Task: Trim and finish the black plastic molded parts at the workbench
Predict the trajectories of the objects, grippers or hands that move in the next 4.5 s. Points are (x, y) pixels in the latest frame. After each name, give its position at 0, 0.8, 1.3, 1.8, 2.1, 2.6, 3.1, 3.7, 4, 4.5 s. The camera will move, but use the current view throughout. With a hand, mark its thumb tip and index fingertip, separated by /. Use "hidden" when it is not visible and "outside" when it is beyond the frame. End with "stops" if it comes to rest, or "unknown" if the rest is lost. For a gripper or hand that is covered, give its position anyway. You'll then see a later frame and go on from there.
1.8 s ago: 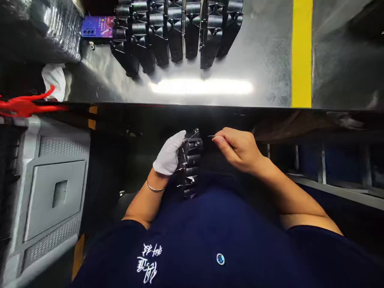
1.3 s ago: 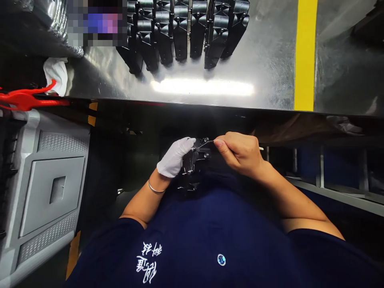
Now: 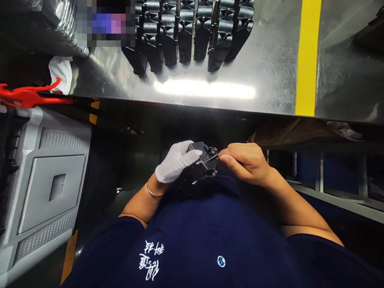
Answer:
black plastic molded part: (200, 163) (205, 160) (201, 143) (196, 121) (196, 121) (195, 123) (193, 126) (264, 40) (262, 27) (262, 27)
white fabric glove: hidden hidden hidden hidden hidden hidden hidden hidden (156, 137) (164, 126)
left hand: (202, 149)/(195, 157) (209, 155)/(197, 160) (200, 131)/(200, 136) (206, 130)/(204, 121) (206, 131)/(204, 122) (204, 131)/(202, 121) (190, 121)/(191, 108) (180, 125)/(186, 125) (158, 109)/(159, 107) (148, 111)/(152, 101)
right hand: (222, 157)/(220, 163) (231, 167)/(227, 181) (221, 146)/(221, 146) (221, 124)/(224, 117) (221, 126)/(226, 116) (217, 128)/(217, 114) (206, 145)/(209, 121) (275, 21)/(284, 17) (165, 116)/(166, 113) (181, 46)/(185, 63)

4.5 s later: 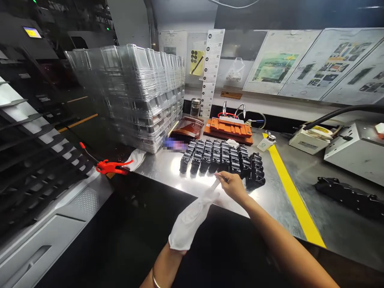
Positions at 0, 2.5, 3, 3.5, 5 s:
white fabric glove: (192, 218) (215, 179) stops
beige zippered cloth bag: hidden hidden hidden outside (227, 256)

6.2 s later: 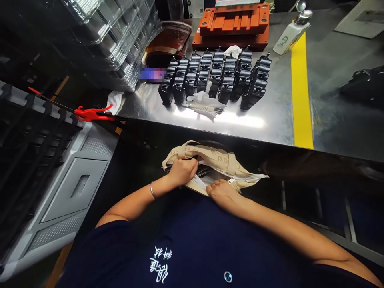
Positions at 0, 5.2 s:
beige zippered cloth bag: (210, 166) (201, 162)
left hand: (196, 163)/(193, 167) (182, 172)/(181, 171)
right hand: (213, 191)/(212, 192) (191, 176)/(191, 177)

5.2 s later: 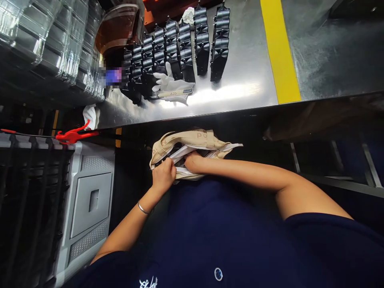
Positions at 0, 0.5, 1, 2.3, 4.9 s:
beige zippered cloth bag: (191, 150) (186, 151) (190, 150) (181, 153) hidden
small silver foil packet: hidden hidden hidden (191, 97) (218, 64)
left hand: (171, 166)/(171, 165) (170, 167)/(172, 166) (171, 166)/(174, 167) (193, 160)/(193, 159) (212, 96)/(217, 89)
right hand: (186, 166)/(187, 167) (170, 161)/(169, 163) unknown

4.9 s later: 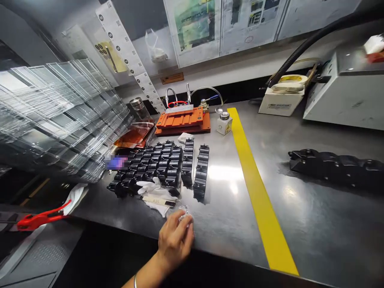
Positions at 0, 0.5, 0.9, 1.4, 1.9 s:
small silver foil packet: (185, 216) (188, 200) (175, 214) outside outside
left hand: (187, 224)/(192, 218) (185, 223)/(186, 208) (179, 217)/(183, 208) outside outside

